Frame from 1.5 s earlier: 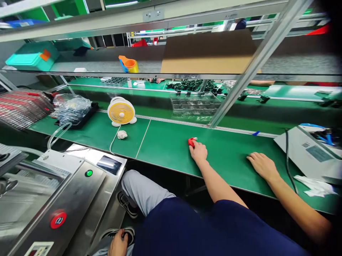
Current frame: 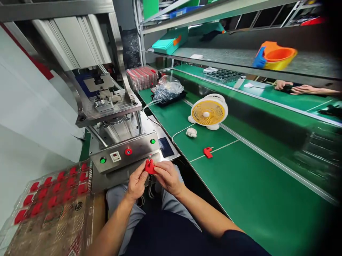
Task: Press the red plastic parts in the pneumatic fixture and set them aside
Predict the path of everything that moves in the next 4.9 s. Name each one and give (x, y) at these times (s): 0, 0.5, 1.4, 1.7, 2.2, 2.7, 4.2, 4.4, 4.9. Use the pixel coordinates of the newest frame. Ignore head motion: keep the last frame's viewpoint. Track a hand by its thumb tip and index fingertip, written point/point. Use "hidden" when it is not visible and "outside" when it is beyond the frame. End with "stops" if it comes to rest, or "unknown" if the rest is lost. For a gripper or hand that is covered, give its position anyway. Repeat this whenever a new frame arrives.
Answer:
red plastic part with metal pin: (150, 167) (140, 160) (106, 104) (107, 103) (108, 102) (109, 102) (108, 103) (105, 101) (104, 102)
left hand: (146, 172)/(147, 161) (139, 167)/(137, 156) (104, 103)/(107, 105) (106, 103)/(106, 101) (98, 101)/(98, 97) (101, 159)/(91, 155) (112, 103)/(108, 102) stops
right hand: (156, 173)/(153, 169) (148, 171)/(145, 164) (165, 168)/(162, 164) (162, 169)/(159, 165) (160, 172)/(158, 168) (156, 143)/(159, 138) (186, 149)/(185, 149) stops

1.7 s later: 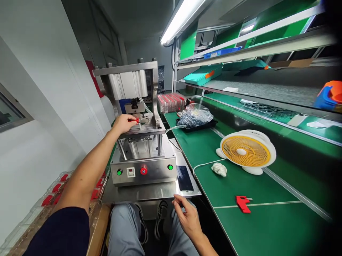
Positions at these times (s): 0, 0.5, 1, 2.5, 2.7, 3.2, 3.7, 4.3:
left hand: (136, 123)/(136, 121) (131, 121)/(131, 117) (118, 170)/(112, 163) (141, 123)/(138, 122) (141, 122)/(137, 121) (141, 121)/(137, 120) (141, 122)/(137, 121) (139, 124)/(136, 125)
right hand: (176, 202)/(173, 197) (173, 205)/(171, 199) (174, 170)/(178, 164) (210, 188)/(208, 187) stops

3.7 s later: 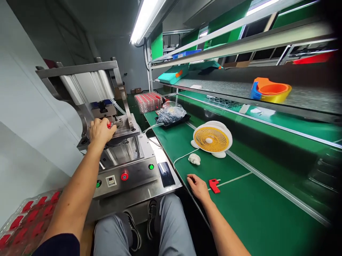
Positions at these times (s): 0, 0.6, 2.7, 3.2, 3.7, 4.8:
red plastic part with metal pin: (109, 125) (110, 130) (67, 223) (63, 232) stops
red plastic part with metal pin: (214, 186) (214, 186) (214, 186) (214, 186) (215, 183) (134, 195)
left hand: (114, 126)/(110, 126) (112, 129)/(109, 130) (64, 248)/(72, 243) (56, 245)/(63, 238) (126, 228)/(129, 227) (131, 206)/(131, 194)

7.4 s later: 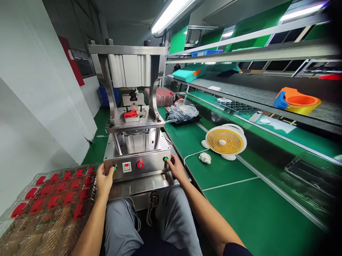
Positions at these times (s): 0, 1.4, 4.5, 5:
red plastic part with metal pin: (131, 114) (132, 113) hidden (68, 211)
left hand: (112, 167)/(106, 163) (135, 115)/(134, 113) unknown
right hand: (168, 160)/(168, 156) (211, 176)/(209, 175) (209, 175)/(208, 175) (298, 241)/(309, 243)

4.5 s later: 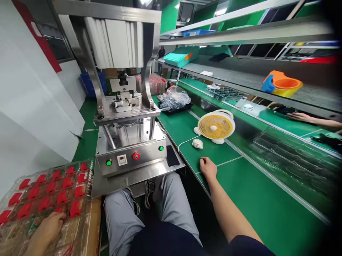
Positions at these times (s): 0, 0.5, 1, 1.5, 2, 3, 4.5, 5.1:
red plastic part with metal pin: hidden outside (293, 240) (214, 170) (205, 169) (165, 172) (123, 102) (119, 103)
right hand: (201, 159)/(200, 158) (272, 204)/(279, 204) (281, 224)/(279, 226) (208, 172)/(215, 165) (203, 171)/(203, 173) (167, 179)/(168, 171) (165, 177)/(163, 165) (166, 167)/(164, 158)

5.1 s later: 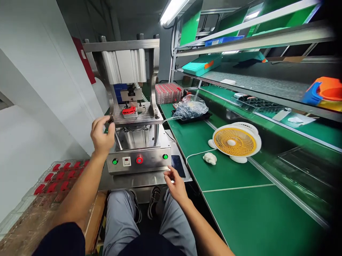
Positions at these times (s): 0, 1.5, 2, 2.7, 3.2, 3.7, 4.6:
red plastic part with metal pin: (129, 110) (129, 110) (129, 110) (129, 110) (129, 110) (132, 111) (123, 127)
right hand: (166, 175)/(166, 166) (209, 177)/(206, 176) (210, 176)/(206, 178) (208, 178)/(206, 179) stops

